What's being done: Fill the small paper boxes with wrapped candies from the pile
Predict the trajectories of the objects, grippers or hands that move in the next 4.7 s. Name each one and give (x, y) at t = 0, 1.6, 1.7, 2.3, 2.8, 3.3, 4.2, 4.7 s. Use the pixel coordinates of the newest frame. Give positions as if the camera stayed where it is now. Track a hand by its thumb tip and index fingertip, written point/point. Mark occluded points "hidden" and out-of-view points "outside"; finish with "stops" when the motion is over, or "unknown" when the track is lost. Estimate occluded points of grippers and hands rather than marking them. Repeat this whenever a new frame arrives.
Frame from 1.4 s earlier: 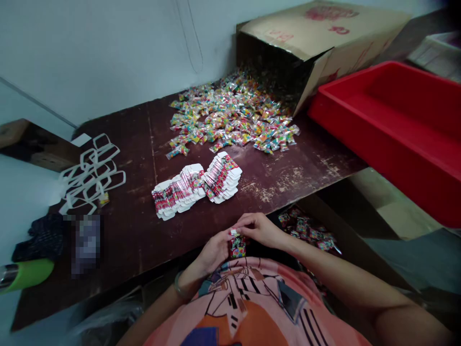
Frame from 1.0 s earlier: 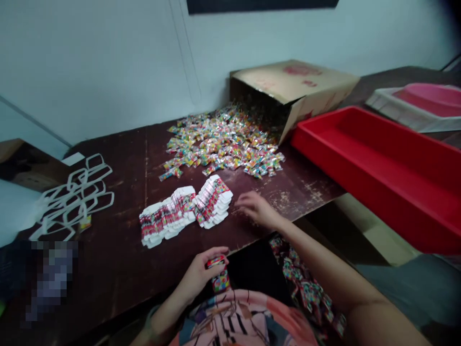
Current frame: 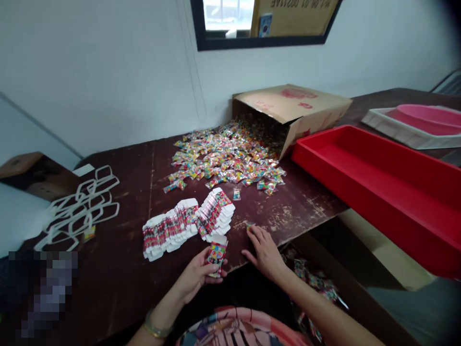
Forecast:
small colorful paper box: (215, 258) (226, 268) (224, 272) hidden hidden hidden hidden hidden
small colorful paper box: hidden hidden hidden hidden (218, 202) (207, 255) (228, 276) (227, 290)
left hand: (221, 267)/(221, 252) (228, 272)/(235, 257) (229, 272)/(235, 259) (224, 263)/(230, 258) (221, 259)/(227, 256) (213, 254)/(217, 248) (227, 273)/(220, 253) (222, 280)/(226, 279)
right hand: (246, 250)/(246, 232) (229, 261)/(222, 258) (228, 265)/(221, 258) (232, 212)/(225, 208) (226, 209)/(224, 207) (216, 257)/(213, 252) (237, 258)/(236, 257) (236, 275)/(231, 277)

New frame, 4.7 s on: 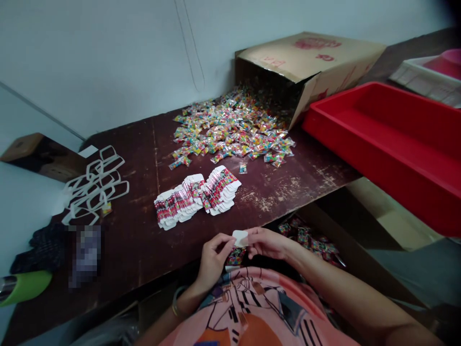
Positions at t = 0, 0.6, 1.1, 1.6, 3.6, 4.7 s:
small colorful paper box: (236, 251) (231, 258) (212, 258) (230, 233) hidden hidden
small colorful paper box: hidden hidden hidden hidden (218, 177) (223, 223)
clear-wrapped candy packet: (243, 168) (243, 168) (242, 167) (238, 222) hidden hidden
left hand: (232, 243)/(235, 242) (232, 254)/(234, 232) (208, 262)/(213, 253) (239, 238)/(236, 224) (217, 218)/(219, 212) (234, 233)/(235, 235)
right hand: (244, 238)/(240, 240) (232, 249)/(226, 248) (241, 181)/(238, 173) (244, 222)/(241, 217) (226, 180)/(226, 182) (231, 220)/(226, 212)

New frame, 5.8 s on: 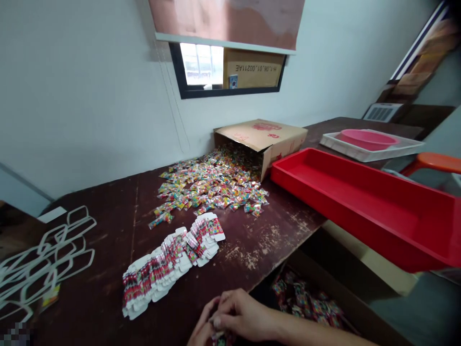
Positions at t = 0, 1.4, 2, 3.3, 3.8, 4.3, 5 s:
small colorful paper box: (222, 335) (218, 298) (225, 315) (230, 312) (226, 317) hidden hidden
clear-wrapped candy packet: hidden (236, 293) (225, 291) hidden hidden hidden hidden
left hand: (218, 319)/(222, 300) (227, 309)/(225, 289) (234, 329)/(232, 299) (229, 315)/(234, 310) (229, 312)/(235, 297) (229, 307)/(234, 292) (221, 310)/(228, 304)
right hand: (215, 325)/(216, 334) (238, 299)/(231, 285) (228, 283)/(229, 286) (227, 314)/(222, 311) (231, 296)/(225, 295) (258, 287)/(259, 295) (215, 238)/(218, 234)

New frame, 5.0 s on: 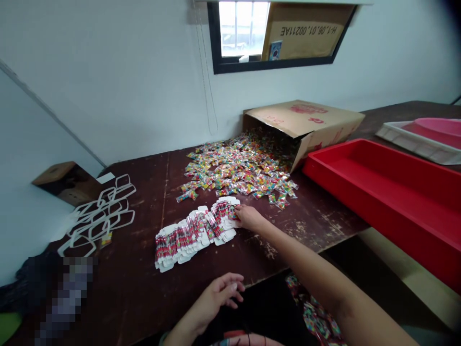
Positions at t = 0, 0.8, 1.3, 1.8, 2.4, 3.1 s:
small colorful paper box: (232, 211) hidden hidden (250, 317) (243, 314) (238, 280)

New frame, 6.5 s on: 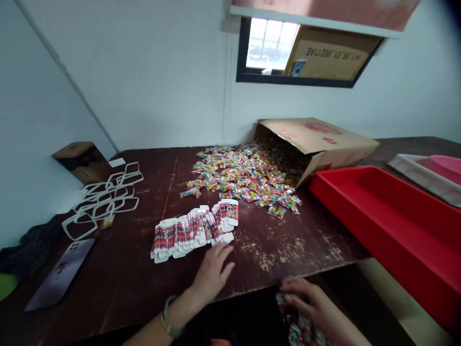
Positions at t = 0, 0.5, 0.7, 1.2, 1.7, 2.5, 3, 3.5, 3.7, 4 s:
small colorful paper box: hidden hidden (248, 229) (228, 275) (225, 284) (236, 315) (230, 317) (228, 320) (214, 310) (207, 281)
left hand: (233, 262)/(236, 248) (227, 252)/(235, 240) (230, 250)/(234, 240) (238, 288)/(239, 279) (239, 302)/(241, 287) (239, 311)/(234, 315) (231, 303)/(243, 300) (234, 313)/(239, 294) (210, 317)/(218, 304) (212, 287)/(214, 279)
right hand: (286, 289)/(280, 286) (241, 235)/(239, 220) (261, 245)/(255, 239) (233, 271)/(232, 258) (230, 284)/(233, 282) (244, 304)/(242, 299) (230, 298)/(226, 300) (247, 280)/(241, 277) (276, 212)/(278, 206) (264, 269)/(267, 248)

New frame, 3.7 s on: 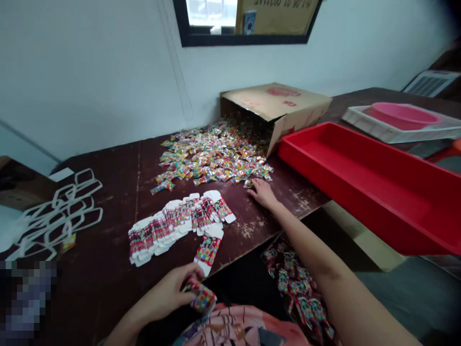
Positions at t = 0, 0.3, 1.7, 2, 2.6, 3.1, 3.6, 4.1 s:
small colorful paper box: (200, 296) (188, 273) (211, 275) (212, 276) (212, 279) (215, 278) (257, 280) hidden
small colorful paper box: (208, 250) (208, 250) (208, 250) (208, 250) (208, 250) (208, 250) (208, 250) (206, 264)
left hand: (197, 303)/(203, 289) (193, 277)/(196, 268) (207, 259)/(224, 265) (208, 261)/(224, 265) (212, 263)/(225, 265) (218, 281)/(223, 261) (217, 273)/(223, 258) (188, 261)/(191, 258)
right hand: (248, 189)/(250, 182) (246, 242)/(245, 223) (222, 266)/(216, 256) (224, 262)/(218, 259) (219, 267)/(212, 263) (219, 258)/(217, 261) (248, 260)/(246, 264) (210, 282)/(199, 268)

